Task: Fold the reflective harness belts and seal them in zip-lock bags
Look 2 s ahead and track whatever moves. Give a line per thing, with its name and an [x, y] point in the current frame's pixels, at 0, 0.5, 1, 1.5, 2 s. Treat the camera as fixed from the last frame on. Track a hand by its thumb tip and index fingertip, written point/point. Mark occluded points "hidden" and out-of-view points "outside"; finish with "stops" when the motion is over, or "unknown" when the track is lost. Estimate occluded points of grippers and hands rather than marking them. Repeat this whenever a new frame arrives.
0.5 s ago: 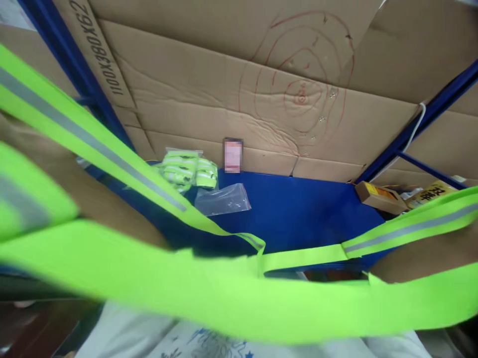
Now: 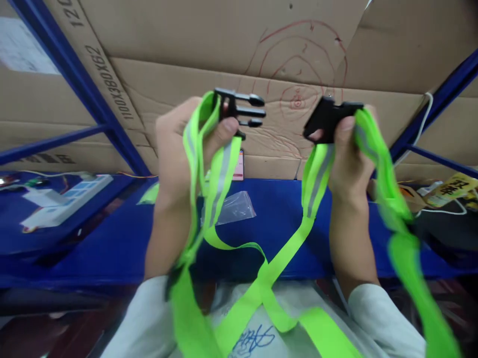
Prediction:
neon green reflective harness belt: [263, 273] [268, 268] [265, 263] [266, 231] [268, 188]
left hand: [248, 127]/[239, 120] [259, 145]/[248, 139] [263, 154]/[250, 147] [271, 158]/[261, 140] [213, 105]/[226, 97]
right hand: [327, 130]/[312, 124] [315, 126]/[311, 127] [298, 135]/[298, 140] [283, 142]/[286, 144] [356, 121]/[312, 127]

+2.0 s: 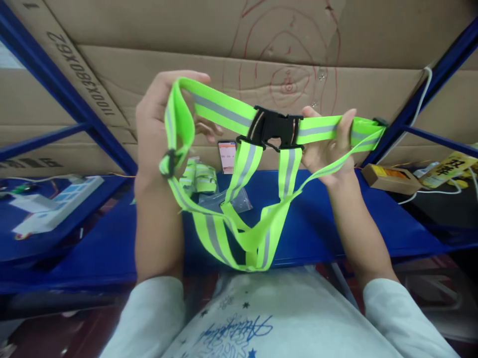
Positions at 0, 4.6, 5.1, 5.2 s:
neon green reflective harness belt: [258, 179] [292, 154] [284, 197] [270, 200]
left hand: [184, 88]/[202, 79] [308, 178]/[317, 163] [285, 220]/[287, 215] [267, 221]/[269, 213]
right hand: [348, 100]/[302, 111] [301, 93]/[327, 95] [312, 147]/[311, 150] [314, 159]/[314, 164]

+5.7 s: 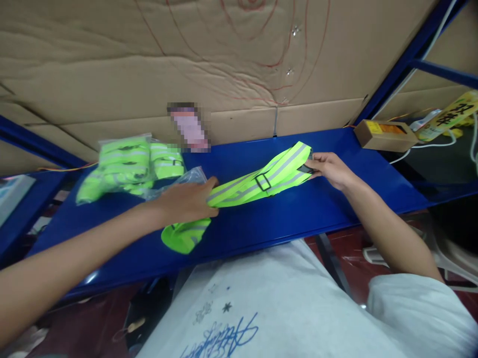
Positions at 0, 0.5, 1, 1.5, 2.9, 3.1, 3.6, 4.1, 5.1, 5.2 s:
neon green reflective harness belt: [238, 192] [249, 199] [240, 200] [250, 187] [229, 199] [228, 200] [225, 203] [221, 207] [231, 204] [231, 203]
left hand: [220, 212]/[219, 187] [178, 217]/[194, 198] [303, 252]/[310, 210] [240, 189]/[250, 181] [279, 189]/[280, 172] [276, 191]/[275, 174] [281, 204]/[276, 183] [276, 213]/[267, 189] [281, 213]/[268, 185] [281, 213]/[269, 185]
right hand: [300, 161]/[306, 166] [316, 164]/[320, 169] [314, 163]/[318, 169] [316, 167]/[323, 170] [309, 169]/[310, 169] [309, 168]/[308, 164] [303, 175]/[300, 162] [299, 175]/[301, 162] [287, 176]/[288, 161] [286, 175]/[288, 164]

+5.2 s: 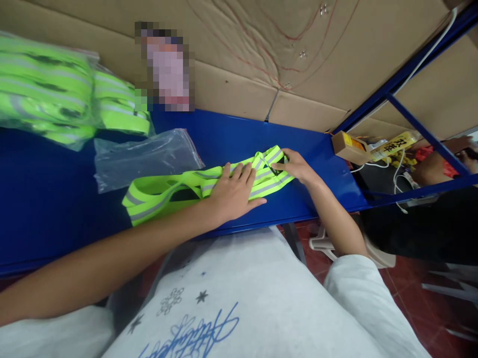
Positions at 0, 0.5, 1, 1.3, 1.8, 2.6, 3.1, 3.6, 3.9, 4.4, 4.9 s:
neon green reflective harness belt: [209, 182] [207, 174] [212, 172] [212, 171] [231, 166] [241, 165] [246, 171] [251, 170] [255, 163] [242, 167] [238, 170]
left hand: [265, 200]/[256, 170] [259, 180]/[250, 160] [259, 182]/[250, 161] [259, 182]/[252, 164] [255, 178]/[242, 157] [251, 180]/[233, 157] [242, 210]/[249, 174] [243, 192]/[250, 174] [271, 152]/[258, 152] [250, 154]/[253, 149] [240, 137]/[244, 131]
right hand: [272, 164]/[274, 154] [263, 152]/[258, 145] [254, 158]/[263, 151] [254, 150]/[260, 147] [252, 154]/[249, 142] [248, 155]/[257, 143] [254, 163]/[238, 148] [257, 204]/[245, 163] [255, 167]/[253, 163] [255, 152]/[252, 153] [240, 166]/[248, 160]

